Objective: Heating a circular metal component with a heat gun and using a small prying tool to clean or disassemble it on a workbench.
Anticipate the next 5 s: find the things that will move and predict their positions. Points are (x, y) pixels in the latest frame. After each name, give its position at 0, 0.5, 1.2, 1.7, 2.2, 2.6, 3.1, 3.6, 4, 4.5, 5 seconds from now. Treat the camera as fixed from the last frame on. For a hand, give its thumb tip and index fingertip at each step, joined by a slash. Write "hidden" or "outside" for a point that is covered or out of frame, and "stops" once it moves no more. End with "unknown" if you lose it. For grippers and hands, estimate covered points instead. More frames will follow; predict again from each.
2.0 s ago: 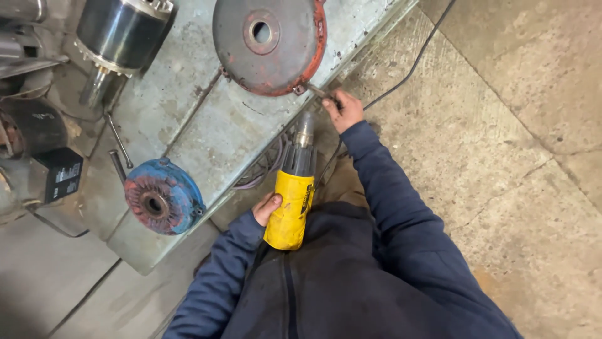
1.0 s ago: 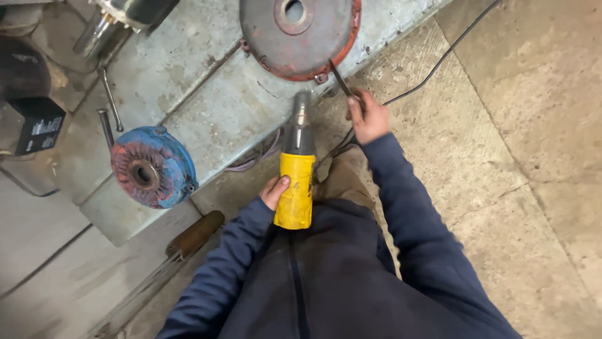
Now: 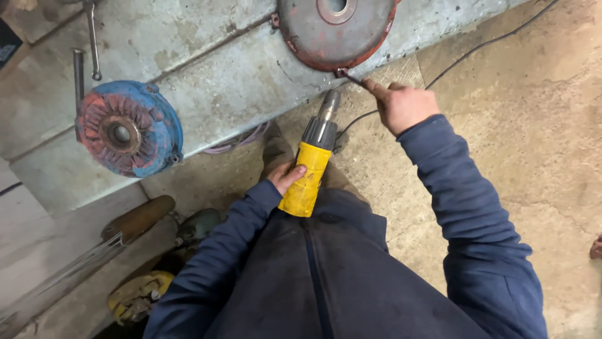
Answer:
yellow heat gun: (313, 158) (313, 158) (311, 160) (311, 159) (310, 161) (311, 161) (311, 158) (311, 158) (309, 158) (302, 155) (283, 149)
small knife with dark handle: (360, 83) (362, 83) (361, 80) (359, 85) (356, 81) (370, 88) (359, 90) (357, 87) (360, 88) (352, 93) (351, 99)
left hand: (303, 167)/(313, 165) (302, 167)/(313, 168) (301, 166)/(312, 168) (302, 167)/(311, 168) (301, 166)/(311, 170) (302, 167)/(309, 165) (302, 167)/(311, 167) (301, 165)/(311, 167) (299, 166)/(307, 165) (293, 165)/(303, 166) (273, 156)/(282, 157)
right hand: (381, 96)/(363, 80) (381, 94)/(367, 79) (382, 84)/(361, 75) (382, 86)/(365, 80) (379, 86)/(361, 78) (384, 97)/(374, 86) (376, 98)/(366, 87) (373, 102)/(362, 87) (371, 105)/(361, 90) (376, 101)/(363, 86) (357, 104)/(366, 108)

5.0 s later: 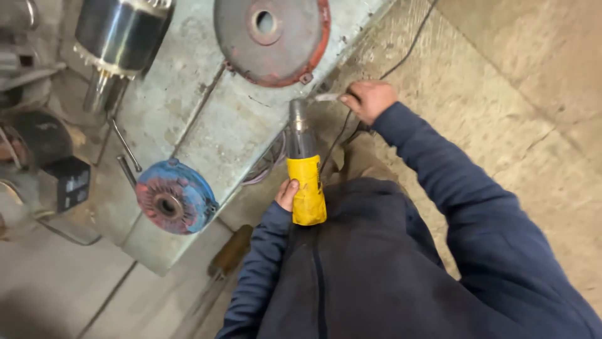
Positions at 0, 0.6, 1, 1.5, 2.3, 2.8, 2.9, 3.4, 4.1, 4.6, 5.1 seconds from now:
yellow heat gun: (304, 169) (299, 182) (301, 183) (305, 187) (304, 182) (303, 184) (305, 180) (297, 181) (294, 147) (260, 202) (273, 191)
small knife with dark handle: (334, 97) (333, 96) (337, 93) (336, 95) (338, 112) (354, 90) (364, 85) (390, 64) (362, 33) (246, 94) (230, 129)
left hand: (295, 181)/(309, 176) (289, 192)/(301, 185) (291, 195)/(301, 188) (296, 197)/(306, 191) (294, 193)/(305, 188) (294, 193)/(305, 188) (295, 194)/(306, 188) (288, 194)/(299, 184) (286, 173)/(306, 160) (255, 220)/(271, 202) (263, 203)/(285, 192)
right hand: (341, 98)/(354, 96) (333, 98)/(354, 90) (336, 97)/(358, 89) (335, 101)/(356, 95) (349, 128)/(343, 109) (363, 112)/(363, 85) (370, 96)/(368, 80) (394, 69)/(389, 75) (366, 60)/(366, 47) (261, 102)/(264, 96) (241, 129)/(230, 120)

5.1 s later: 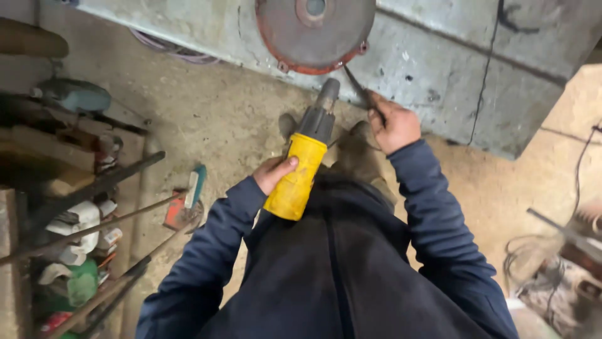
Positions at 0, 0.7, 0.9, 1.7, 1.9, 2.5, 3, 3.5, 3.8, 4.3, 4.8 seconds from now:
yellow heat gun: (305, 153) (292, 146) (292, 146) (291, 141) (290, 140) (288, 135) (283, 136) (286, 139) (286, 139) (285, 147) (290, 147)
small knife with dark handle: (360, 90) (346, 84) (345, 86) (342, 90) (342, 90) (341, 86) (360, 73) (355, 71) (332, 86) (360, 85) (400, 85)
left hand: (292, 154)/(304, 161) (281, 155)/(290, 160) (281, 152)/(290, 158) (281, 148)/(286, 155) (280, 147)/(288, 154) (277, 142)/(281, 150) (273, 142)/(279, 149) (276, 146)/(284, 154) (276, 145)/(286, 154) (277, 151)/(278, 160) (281, 155)/(285, 157)
right hand: (372, 106)/(372, 89) (358, 104)/(353, 82) (365, 102)/(359, 81) (360, 109)/(356, 91) (359, 111)/(354, 90) (359, 107)/(356, 87) (354, 99)/(355, 78) (352, 102)/(353, 80) (348, 104)/(348, 82) (349, 104)/(357, 85) (377, 96)/(389, 91)

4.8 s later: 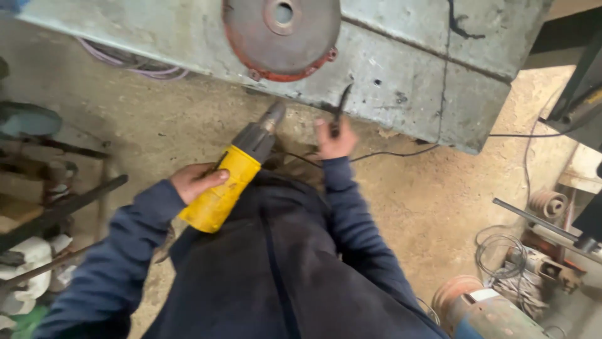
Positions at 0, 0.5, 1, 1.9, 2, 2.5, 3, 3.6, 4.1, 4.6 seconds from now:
yellow heat gun: (236, 168) (243, 175) (225, 182) (233, 189) (233, 185) (234, 168) (239, 173) (229, 160) (230, 165) (228, 168)
small knife with dark handle: (340, 110) (317, 79) (290, 41) (320, 52) (376, 84) (326, 171) (308, 160) (288, 146) (292, 137) (297, 123)
round gray metal cover with red rim: (282, 23) (290, 15) (275, 19) (229, 76) (227, 132) stops
left hand: (225, 176)/(231, 178) (230, 189)/(240, 177) (213, 197)/(225, 182) (219, 202)/(231, 191) (219, 198)/(231, 187) (223, 182)/(233, 178) (226, 186)/(229, 181) (213, 171)/(226, 178) (214, 174)/(224, 179) (211, 180)/(225, 181)
right hand: (319, 119)/(330, 115) (318, 47)/(301, 10) (316, 69)/(308, 29) (309, 68)/(328, 50) (359, 91)/(367, 84) (326, 179)/(330, 173) (312, 180)/(317, 169) (294, 170)/(297, 152) (297, 154)/(301, 136) (305, 146)/(305, 129)

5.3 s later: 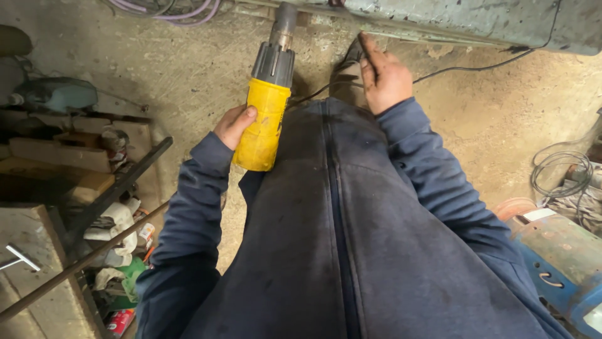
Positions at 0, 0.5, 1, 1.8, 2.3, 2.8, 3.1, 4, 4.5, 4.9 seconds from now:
yellow heat gun: (269, 94) (267, 93) (265, 91) (273, 95) (277, 100) (276, 98) (276, 100) (272, 99) (268, 106) (267, 112)
small knife with dark handle: (360, 40) (353, 24) (359, 20) (368, 12) (369, 28) (374, 43) (379, 37) (368, 43) (363, 46) (395, 41)
left hand: (251, 110)/(267, 112) (249, 108)/(267, 111) (251, 108)/(267, 111) (258, 110)/(271, 114) (264, 112)/(275, 119) (260, 113)/(274, 116) (261, 114)/(275, 118) (258, 115)/(274, 117) (254, 123)/(269, 124) (253, 128)/(263, 129)
right hand: (362, 61)/(362, 33) (360, 56)/(360, 27) (370, 60)/(367, 29) (395, 32)/(382, 15) (393, 48)/(397, 41) (383, 63)/(387, 42) (388, 56)/(389, 39) unknown

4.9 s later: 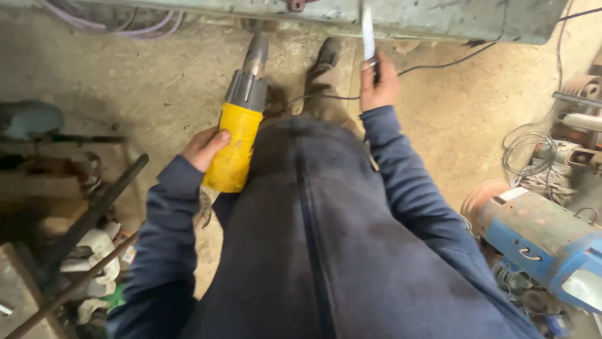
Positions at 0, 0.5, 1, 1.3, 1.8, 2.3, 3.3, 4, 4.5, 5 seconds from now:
yellow heat gun: (241, 116) (277, 108) (277, 94) (270, 93) (271, 97) stops
small knife with dark handle: (369, 43) (427, 49) (362, 60) (333, 35) (331, 36) (336, 34) (338, 35) (327, 40) (326, 32) (327, 33)
left hand: (226, 134)/(237, 134) (259, 124)/(267, 121) (263, 111)/(275, 115) (255, 109)/(269, 112) (257, 111)/(270, 117) (256, 114)/(269, 119) (254, 113)/(267, 118) (256, 114)/(268, 122) (254, 111)/(267, 117) (253, 110)/(266, 117)
right hand: (369, 64)/(379, 51) (412, 71)/(424, 63) (369, 80)/(372, 65) (349, 59)/(343, 34) (346, 52)/(340, 34) (348, 47)/(341, 31) (350, 51)/(345, 35) (341, 54)/(336, 36) stops

